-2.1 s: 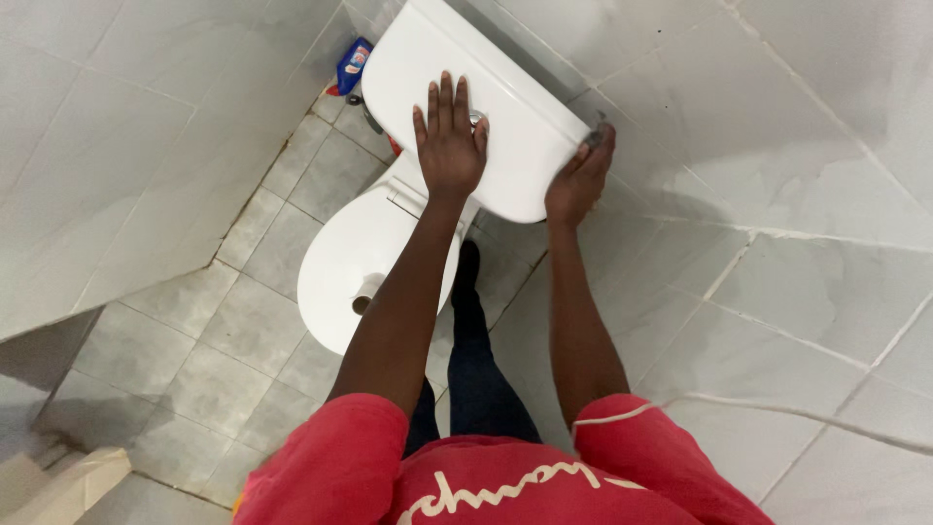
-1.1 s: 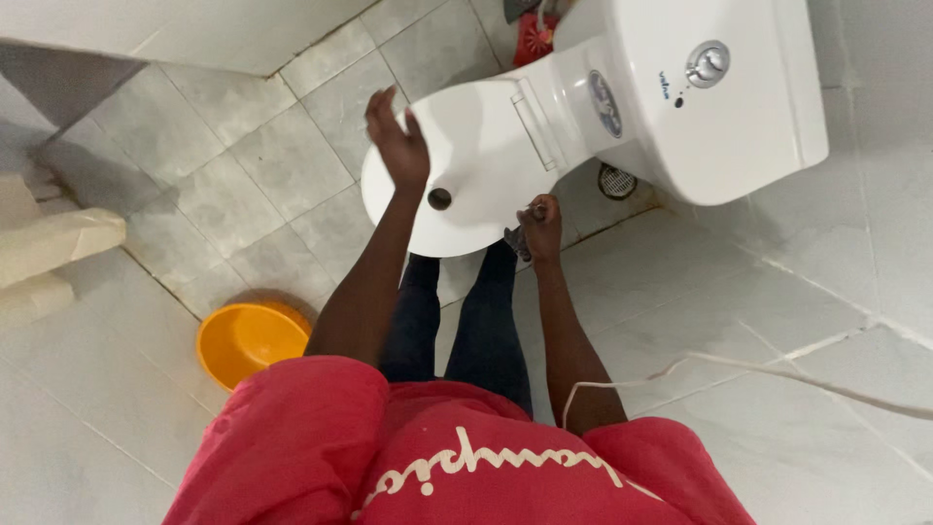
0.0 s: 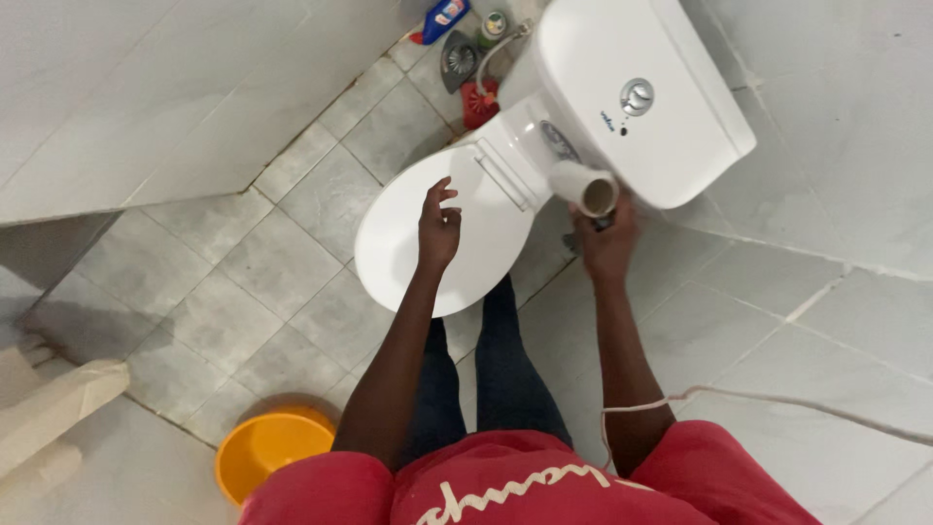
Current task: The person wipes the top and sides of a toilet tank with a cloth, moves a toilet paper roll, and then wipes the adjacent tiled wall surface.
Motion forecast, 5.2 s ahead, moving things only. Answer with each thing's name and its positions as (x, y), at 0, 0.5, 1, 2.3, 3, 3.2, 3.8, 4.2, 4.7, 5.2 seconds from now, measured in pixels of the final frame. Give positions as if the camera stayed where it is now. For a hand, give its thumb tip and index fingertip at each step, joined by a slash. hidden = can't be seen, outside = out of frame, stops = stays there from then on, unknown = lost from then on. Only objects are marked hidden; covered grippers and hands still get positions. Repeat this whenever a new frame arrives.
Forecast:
grey checkered cloth: (599, 222) (677, 164) (622, 149) outside (544, 60) (543, 103) (503, 197) (520, 198) (472, 206) (393, 244)
toilet paper roll: (585, 188) (669, 132) hidden (736, 126) stops
left hand: (451, 213)/(449, 178) (534, 63)/(496, 45) (518, 38)/(496, 31) outside (541, 19)/(542, 22) (539, 85)/(541, 83) (503, 189)/(502, 189) (501, 193)/(502, 185) (409, 160)/(427, 175) (362, 224)/(385, 189)
right hand: (570, 206)/(600, 180) (649, 147)/(687, 129) (632, 149)/(688, 101) (627, 7)/outside (618, 7)/outside (609, 13)/outside (552, 166)/(558, 140) (509, 220)/(513, 204) (498, 185)/(485, 170) (412, 237)/(397, 214)

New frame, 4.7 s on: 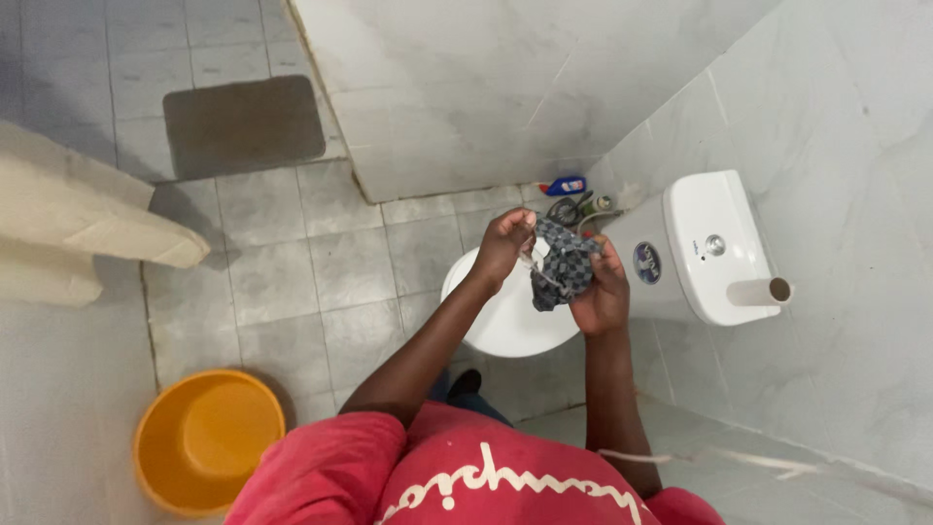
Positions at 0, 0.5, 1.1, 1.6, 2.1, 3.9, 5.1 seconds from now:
grey checkered cloth: (561, 264) (493, 260) (435, 132) (559, 126) (606, 115) (492, 136) (637, 88)
left hand: (534, 216)/(536, 233) (485, 233)/(500, 229) (406, 147)/(440, 154) (418, 142)/(443, 150) (409, 135)/(438, 147) (455, 145)/(482, 153) (534, 94)/(570, 103)
right hand: (594, 253)/(588, 241) (517, 257)/(512, 240) (405, 163)/(417, 139) (501, 120)/(536, 125) (557, 115)/(590, 108) (458, 174)/(484, 157) (573, 55)/(603, 38)

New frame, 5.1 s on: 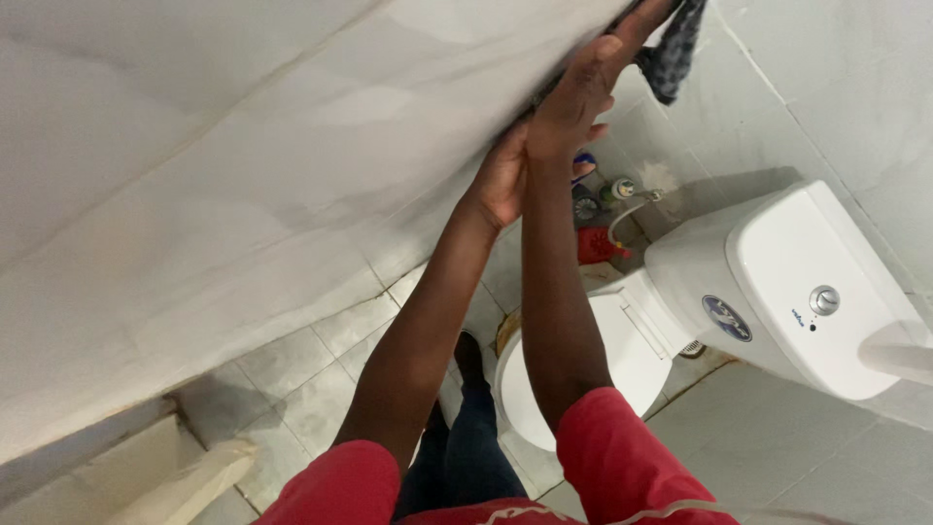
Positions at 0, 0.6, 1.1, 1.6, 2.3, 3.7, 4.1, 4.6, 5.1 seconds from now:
grey checkered cloth: (671, 51) (272, 205) (411, 221) (427, 272) (421, 185) (373, 192) (383, 197) (349, 216) (528, 181)
left hand: (527, 111)/(574, 92) (276, 238)/(344, 196) (379, 279)/(403, 271) (389, 273)/(414, 264) (400, 216)/(403, 203) (357, 210)/(365, 193) (369, 207)/(375, 195) (335, 245)/(348, 229) (393, 282)/(402, 265)
right hand: (566, 47)/outside (238, 244)/(227, 194) (421, 237)/(415, 232) (436, 259)/(423, 235) (423, 183)/(430, 181) (386, 170)/(395, 178) (390, 178)/(398, 185) (356, 232)/(351, 228) (525, 197)/(537, 195)

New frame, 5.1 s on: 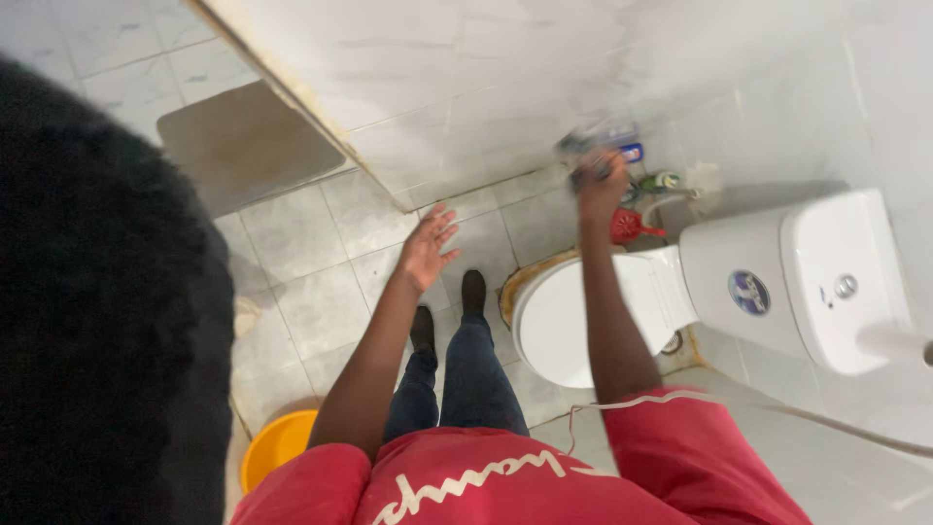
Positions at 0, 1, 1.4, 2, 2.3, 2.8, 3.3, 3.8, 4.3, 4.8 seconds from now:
grey checkered cloth: (590, 149) (614, 255) (625, 180) (845, 67) (587, 169) (552, 172) (894, 114) outside (425, 238) outside
left hand: (435, 217)/(443, 205) (598, 247)/(596, 238) (599, 207)/(615, 183) (554, 234)/(554, 243) (546, 241)/(552, 242) (521, 277)/(554, 268) (394, 272)/(410, 249) (387, 258)/(417, 228) (381, 266)/(382, 252) (429, 261)/(362, 241)
right hand: (583, 164)/(595, 164) (614, 254)/(628, 237) (619, 189)/(631, 187) (833, 62)/(834, 71) (601, 158)/(624, 136) (576, 169)/(619, 141) (838, 122)/outside (920, 31)/outside (448, 238)/(432, 238) (390, 46)/outside

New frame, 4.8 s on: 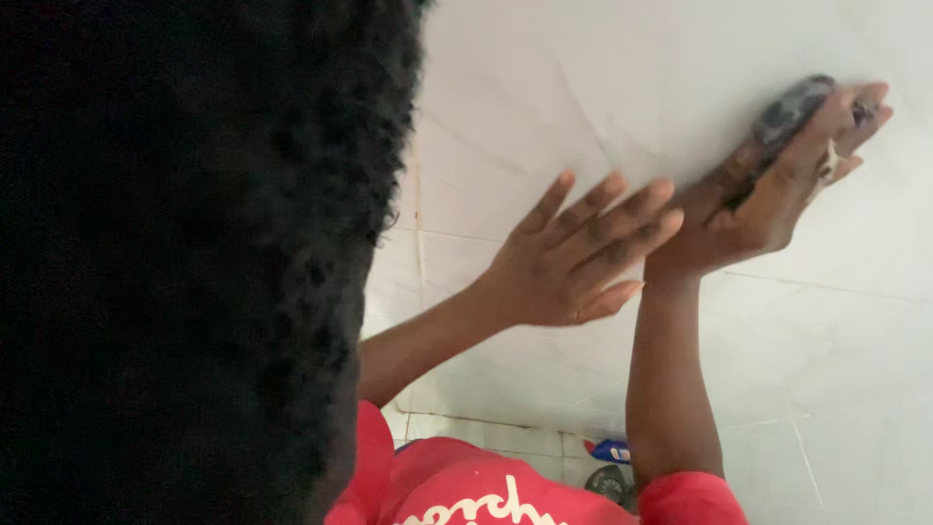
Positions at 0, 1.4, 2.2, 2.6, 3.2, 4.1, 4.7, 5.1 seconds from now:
grey checkered cloth: (790, 120) (438, 195) (603, 333) (663, 406) (774, 389) (832, 253) (805, 404) (658, 343)
left hand: (634, 274)/(662, 216) (429, 264)/(408, 203) (580, 342)/(602, 315) (660, 423)/(649, 404) (777, 424)/(779, 413) (690, 266)/(732, 227) (741, 346)/(808, 323) (702, 321)/(737, 315)
right hand: (750, 150)/(843, 104) (435, 230)/(421, 207) (669, 339)/(651, 330) (728, 398)/(705, 387) (738, 406)/(797, 414) (834, 251)/outside (888, 410)/(928, 420) (657, 338)/(686, 349)

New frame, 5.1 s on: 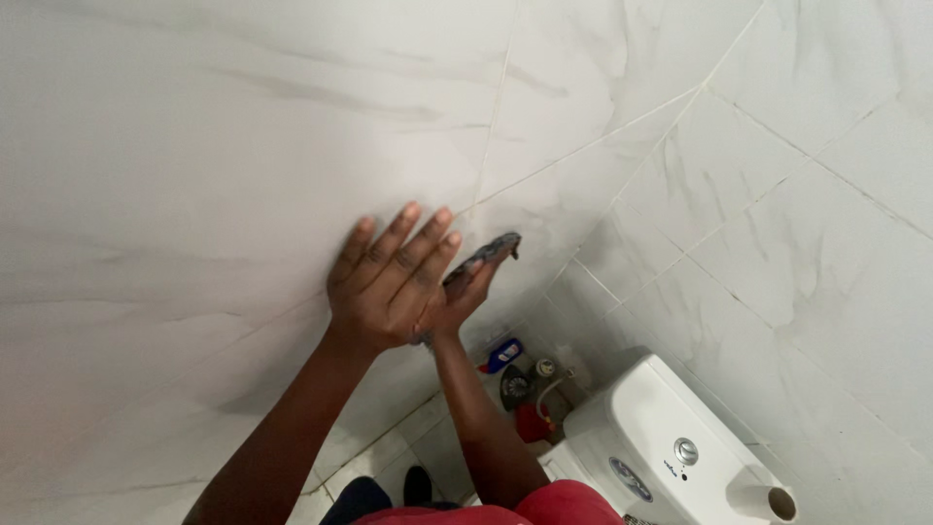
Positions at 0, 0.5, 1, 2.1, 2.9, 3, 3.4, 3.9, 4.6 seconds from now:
grey checkered cloth: (478, 264) (508, 212) (435, 248) (376, 298) (469, 296) (455, 316) (392, 386) (471, 245) (474, 329)
left hand: (438, 260)/(455, 230) (404, 335)/(403, 303) (417, 306)/(446, 302) (420, 335)/(449, 326) (438, 351)/(440, 353) (423, 361)/(424, 363) (385, 399)/(386, 384) (390, 362)/(406, 342) (370, 373)/(385, 368)
right hand: (469, 264)/(505, 245) (537, 165)/(565, 147) (436, 251)/(467, 219) (362, 328)/(355, 305) (495, 267)/(516, 254) (478, 291)/(488, 289) (400, 396)/(397, 386) (440, 278)/(473, 246) (468, 334)/(468, 329)

